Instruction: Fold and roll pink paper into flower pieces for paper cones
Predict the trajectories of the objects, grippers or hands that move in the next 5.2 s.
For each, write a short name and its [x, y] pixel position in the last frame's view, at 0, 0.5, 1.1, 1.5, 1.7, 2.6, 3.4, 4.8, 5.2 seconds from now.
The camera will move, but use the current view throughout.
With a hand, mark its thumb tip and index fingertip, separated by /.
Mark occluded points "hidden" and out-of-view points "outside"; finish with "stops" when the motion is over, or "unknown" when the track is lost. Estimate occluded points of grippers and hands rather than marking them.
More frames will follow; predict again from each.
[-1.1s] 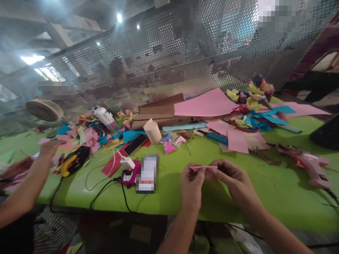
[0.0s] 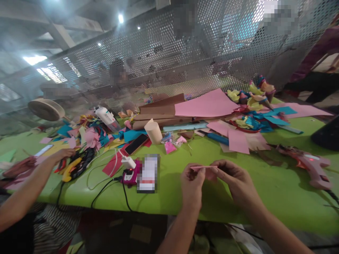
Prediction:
left hand: [205, 167]/[204, 169] [204, 167]/[202, 169] [202, 166]/[200, 169] [202, 167]/[200, 169] [201, 166]/[199, 169] [198, 167]/[197, 169] stops

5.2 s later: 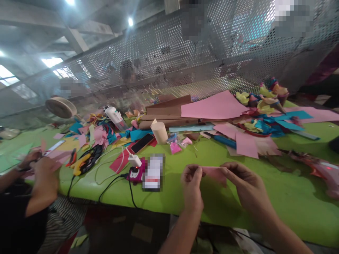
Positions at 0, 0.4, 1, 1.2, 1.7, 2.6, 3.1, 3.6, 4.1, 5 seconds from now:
folded pink paper piece: [213, 173] [213, 172] [212, 172] [212, 173] [206, 171] [203, 174] [206, 174] [207, 175] [207, 175] [206, 173]
left hand: [202, 167]/[200, 169] [208, 168]/[207, 171] [210, 169]/[208, 171] [210, 170]/[208, 171] [205, 168]/[203, 171] [216, 175]/[213, 174] [210, 172]/[208, 171] [206, 171]/[203, 174] [203, 170]/[199, 173] [196, 169]/[194, 168]
right hand: [221, 169]/[221, 170] [219, 170]/[218, 170] [217, 171]/[216, 171] [218, 172]/[217, 172] [211, 175]/[206, 172] [209, 183]/[209, 185] [208, 180]/[208, 183] [207, 181]/[207, 182] [208, 180]/[208, 183] [207, 177]/[207, 178]

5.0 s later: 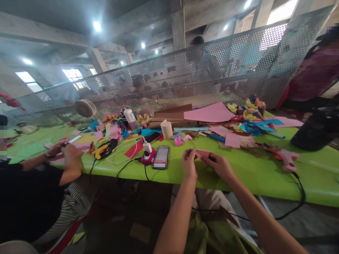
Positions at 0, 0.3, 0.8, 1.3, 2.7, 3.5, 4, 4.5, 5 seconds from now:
left hand: [194, 149]/[193, 151] [192, 149]/[192, 151] [203, 151]/[201, 154] [204, 151]/[202, 155] [207, 153]/[204, 155] [200, 150]/[199, 154] [196, 149]/[195, 154] [192, 149]/[191, 151] [191, 149]/[190, 151]

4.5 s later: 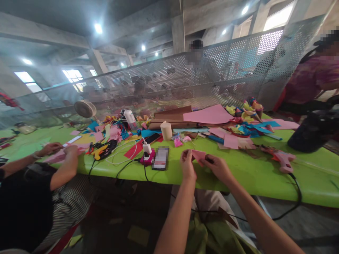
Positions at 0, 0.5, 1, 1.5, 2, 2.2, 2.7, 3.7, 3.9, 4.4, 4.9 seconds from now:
left hand: [191, 150]/[191, 152] [190, 150]/[189, 152] [192, 149]/[191, 152] [198, 150]/[196, 155] [201, 151]/[200, 155] [203, 152]/[201, 154] [204, 153]/[203, 156] [198, 151]/[197, 155] [197, 151]/[196, 155] [192, 150]/[191, 154] [190, 150]/[190, 154]

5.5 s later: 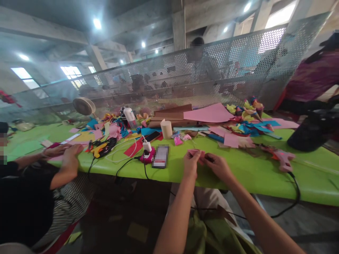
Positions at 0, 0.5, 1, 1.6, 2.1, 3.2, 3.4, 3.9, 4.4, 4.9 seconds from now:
folded pink paper piece: [198, 154] [195, 153] [196, 155] [191, 154] [191, 154] [198, 152] [197, 153] hidden hidden hidden
left hand: [201, 150]/[200, 153] [204, 151]/[201, 153] [201, 150]/[198, 152] [192, 148]/[190, 149] [194, 148]/[191, 149] [205, 152]/[196, 145] [201, 154]/[193, 143] [215, 150]/[218, 152] [211, 153]/[212, 155] [204, 152]/[206, 153]
right hand: [201, 159]/[203, 164] [200, 160]/[199, 163] [199, 162]/[197, 164] [200, 160]/[198, 144] [229, 149]/[226, 147] [231, 153]/[229, 151] [230, 153]/[227, 151] [226, 155]/[218, 152] [222, 156]/[215, 154] [218, 158]/[211, 155]

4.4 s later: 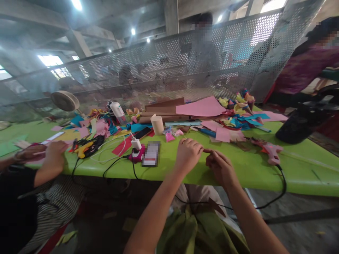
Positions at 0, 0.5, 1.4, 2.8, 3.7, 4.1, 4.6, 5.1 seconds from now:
folded pink paper piece: hidden hidden [191, 155] [198, 154] [198, 155] [198, 156] [187, 144] [190, 143]
left hand: [202, 149]/[203, 152] [195, 149]/[197, 150] [189, 152]/[191, 147] [193, 155]/[193, 156] [191, 152]/[191, 155] [192, 153]/[193, 156] [177, 147]/[178, 149] [182, 148]/[182, 149]
right hand: [213, 153]/[206, 151] [209, 155]/[202, 152] [212, 153]/[204, 150] [199, 154]/[200, 150] [202, 153]/[202, 154] [201, 154]/[201, 154] [196, 154]/[193, 147] [198, 164]/[195, 163]

